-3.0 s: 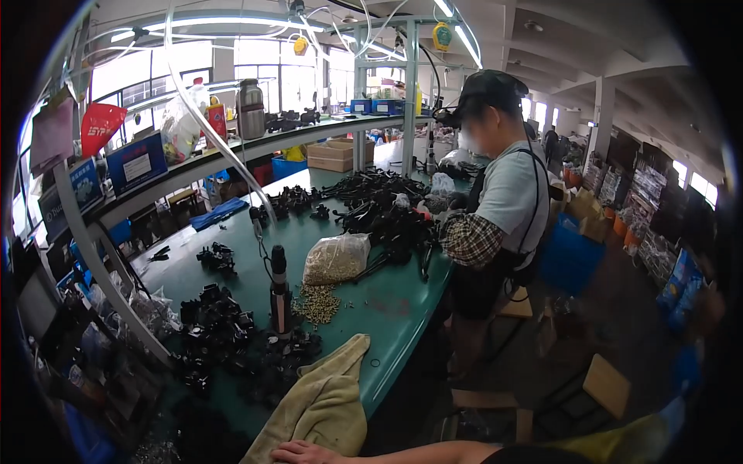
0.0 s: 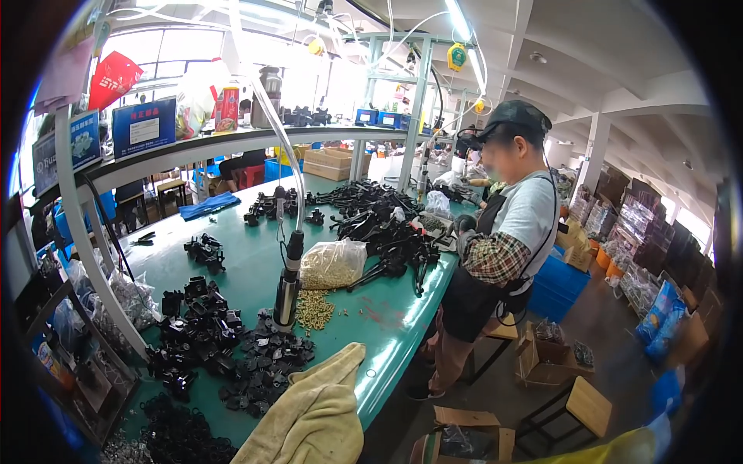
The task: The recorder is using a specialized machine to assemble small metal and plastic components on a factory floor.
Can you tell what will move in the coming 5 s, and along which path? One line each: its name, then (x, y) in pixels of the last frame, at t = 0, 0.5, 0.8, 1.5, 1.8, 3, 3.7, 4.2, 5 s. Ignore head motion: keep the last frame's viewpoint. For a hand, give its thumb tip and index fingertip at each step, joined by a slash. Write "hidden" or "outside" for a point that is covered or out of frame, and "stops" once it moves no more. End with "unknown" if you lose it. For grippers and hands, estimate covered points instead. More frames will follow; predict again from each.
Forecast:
black plastic housing with metal insert: hidden hidden hidden hidden outside (117, 442) (85, 377) (80, 378) (85, 373)
left hand: outside outside outside outside outside (137, 456)/(111, 438) (93, 387)/(80, 380) (86, 385)/(75, 378) (89, 378)/(79, 371)

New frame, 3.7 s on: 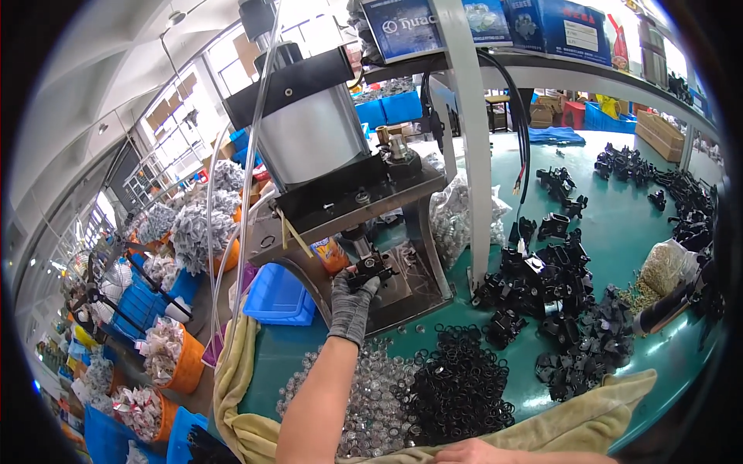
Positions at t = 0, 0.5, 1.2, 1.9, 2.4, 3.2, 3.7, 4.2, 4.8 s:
black plastic housing with metal insert: (370, 269) (363, 268) (373, 266) (359, 272) (371, 276) (371, 276) (350, 272) (426, 299) hidden
left hand: (374, 280)/(356, 268) (364, 275)/(351, 263) (374, 271)/(361, 259) (357, 281)/(335, 268) outside outside (352, 274)/(330, 264) (419, 319)/(404, 305) (560, 340)/(568, 317)
right hand: outside outside outside outside (473, 420)/(477, 405) (479, 410)/(480, 404) (465, 422)/(468, 419) (468, 418)/(472, 413) (470, 433)/(476, 427)

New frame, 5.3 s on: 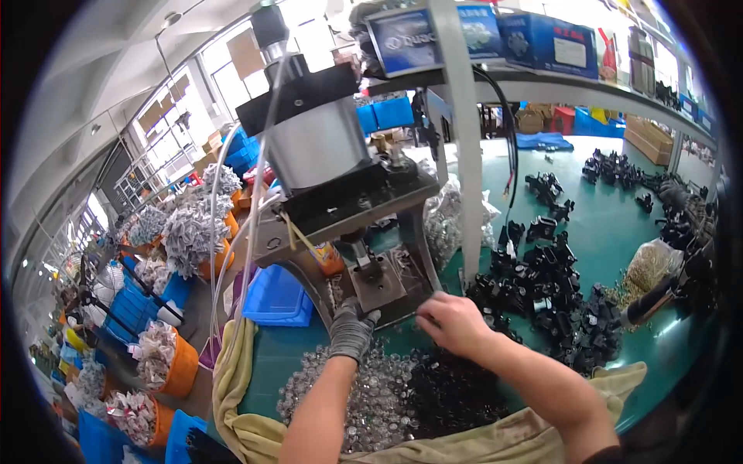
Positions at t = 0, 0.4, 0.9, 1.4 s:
right hand: (421, 320)/(426, 317) (404, 299)/(413, 289) stops

